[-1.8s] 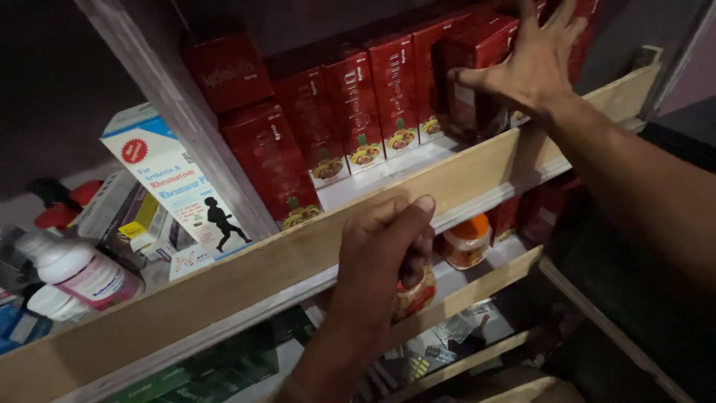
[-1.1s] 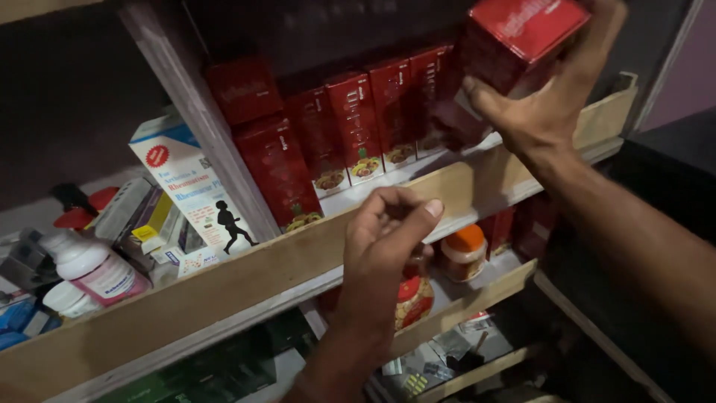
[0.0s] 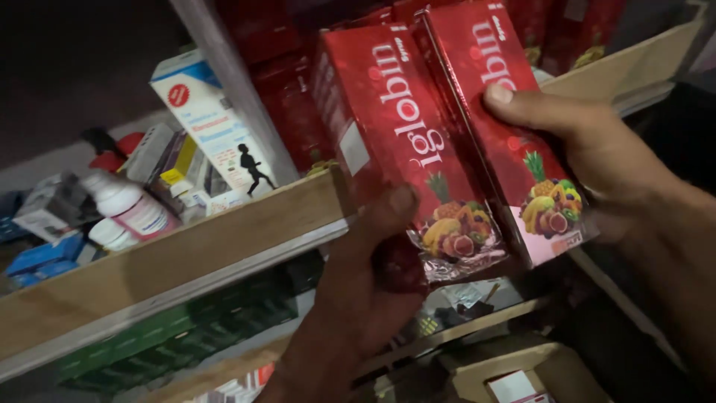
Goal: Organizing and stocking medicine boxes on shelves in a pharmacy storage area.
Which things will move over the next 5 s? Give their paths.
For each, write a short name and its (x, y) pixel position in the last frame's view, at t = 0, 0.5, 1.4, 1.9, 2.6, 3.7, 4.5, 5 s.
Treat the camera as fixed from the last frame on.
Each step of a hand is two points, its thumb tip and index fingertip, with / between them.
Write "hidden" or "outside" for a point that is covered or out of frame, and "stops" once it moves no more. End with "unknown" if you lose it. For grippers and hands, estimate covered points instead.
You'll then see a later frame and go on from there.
red iglobin syrup box: (408, 151) (277, 255) hidden hidden outside outside outside outside
red iglobin syrup box: (509, 132) (367, 231) hidden outside outside outside outside outside
left hand: (401, 196)/(429, 154) (264, 272)/(302, 211) unknown
right hand: (499, 93)/(463, 113) (400, 122)/(394, 126) outside outside outside outside outside outside

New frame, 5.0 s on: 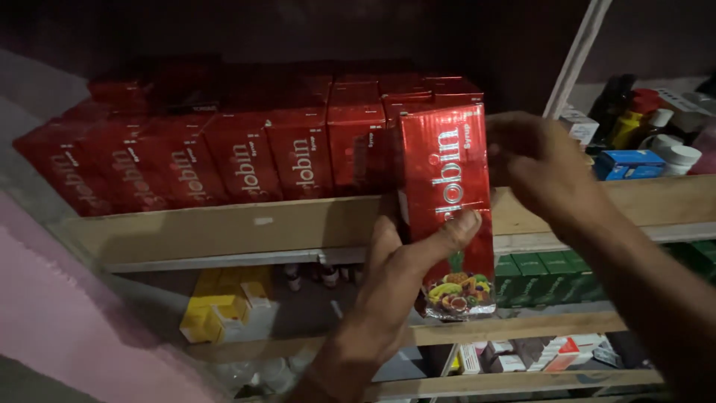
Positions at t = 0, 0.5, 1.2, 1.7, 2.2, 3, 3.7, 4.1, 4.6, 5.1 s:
red iglobin syrup box: (447, 209) (502, 182) (476, 135) (458, 141) (448, 134) (443, 126) (449, 143) (449, 143) hidden hidden
left hand: (464, 217)/(446, 207) (509, 224)/(497, 200) (479, 194)/(460, 175) (479, 204)/(469, 194) (485, 209)/(476, 196) (462, 222)/(459, 207) (434, 280)/(446, 273) (516, 246)/(529, 307) outside outside
right hand: (476, 155)/(474, 131) (487, 257)/(496, 220) (466, 181)/(469, 130) (485, 173)/(475, 83) (453, 148)/(466, 79) (445, 159)/(489, 90) (459, 209)/(480, 178) (654, 303)/(612, 298) outside outside

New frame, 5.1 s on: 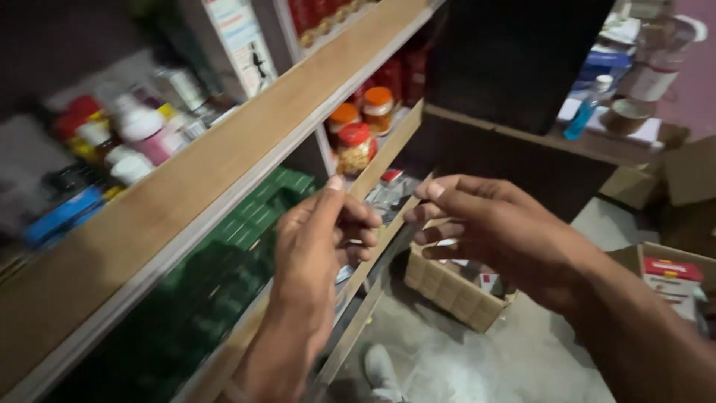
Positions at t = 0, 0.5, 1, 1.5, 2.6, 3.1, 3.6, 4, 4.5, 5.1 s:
red iglobin syrup box: hidden outside outside outside outside outside (228, 252) hidden hidden hidden
left hand: (334, 184)/(357, 214) (367, 28)/(375, 60) outside/(363, 27) outside/(371, 9) outside outside/(346, 10) (198, 288)/(232, 264) unknown
right hand: (428, 187)/(413, 208) (416, 47)/(412, 61) (389, 2)/(385, 5) outside outside outside/(326, 14) (200, 196)/(166, 267) unknown

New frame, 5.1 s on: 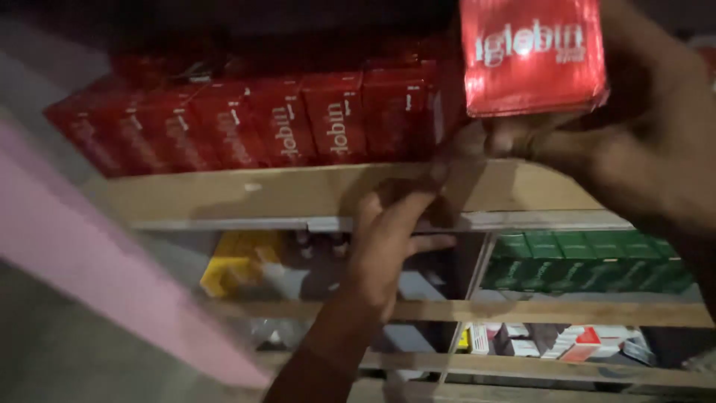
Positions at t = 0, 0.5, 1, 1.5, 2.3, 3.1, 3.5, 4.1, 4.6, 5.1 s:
red iglobin syrup box: (520, 73) (426, 58) (424, 104) (431, 108) (456, 109) hidden hidden hidden hidden hidden
left hand: (429, 181)/(433, 175) (408, 153)/(434, 152) (378, 167)/(431, 175) (391, 198)/(446, 212) (658, 183)/(601, 238) outside outside outside outside outside
right hand: (498, 145)/(507, 52) (440, 98)/(459, 21) (421, 131)/(451, 101) (434, 137)/(458, 106) outside outside outside outside outside outside

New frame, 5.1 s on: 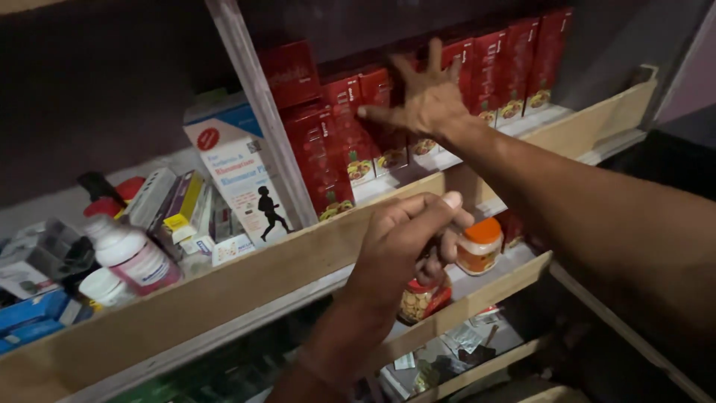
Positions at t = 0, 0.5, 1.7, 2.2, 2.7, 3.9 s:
red iglobin syrup box: (384, 118) (401, 122) (489, 96) (471, 268) outside hidden
red iglobin syrup box: (418, 106) (442, 89) (619, 55) (612, 198) outside outside
left hand: (448, 198)/(465, 227) (423, 195)/(441, 220) (363, 149)/(470, 172) (315, 247)/(399, 212) unknown
right hand: (361, 112)/(401, 47) (382, 122)/(453, 54) (495, 117)/outside (449, 402)/(638, 225) unknown

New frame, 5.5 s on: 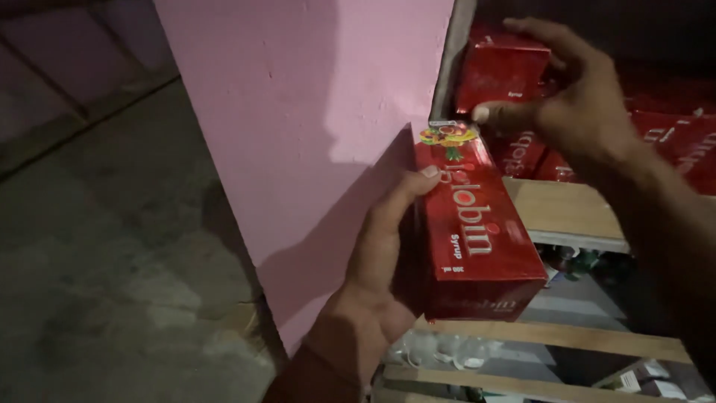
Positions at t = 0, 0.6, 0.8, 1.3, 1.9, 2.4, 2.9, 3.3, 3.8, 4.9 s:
red iglobin syrup box: (475, 218) (485, 233) (564, 228) (680, 198) (703, 198) outside (648, 19) (573, 8) outside outside
red iglobin syrup box: (503, 76) (528, 72) (559, 71) stops
left hand: (430, 171)/(459, 172) (455, 171)/(532, 184) (469, 171)/(595, 180) (677, 237)/(715, 133) outside/(670, 138) (710, 87)/(600, 54) outside/(628, 20) (568, 46)/(535, 85) (592, 24)/(547, 41) (552, 29)/(517, 28)
right hand: (486, 120)/(510, 28) (527, 96)/(561, 20) (606, 100)/(608, 86) outside/(619, 206) outside/(678, 174) outside/(699, 42) outside (668, 10)/outside (614, 16)/outside (596, 34)/outside

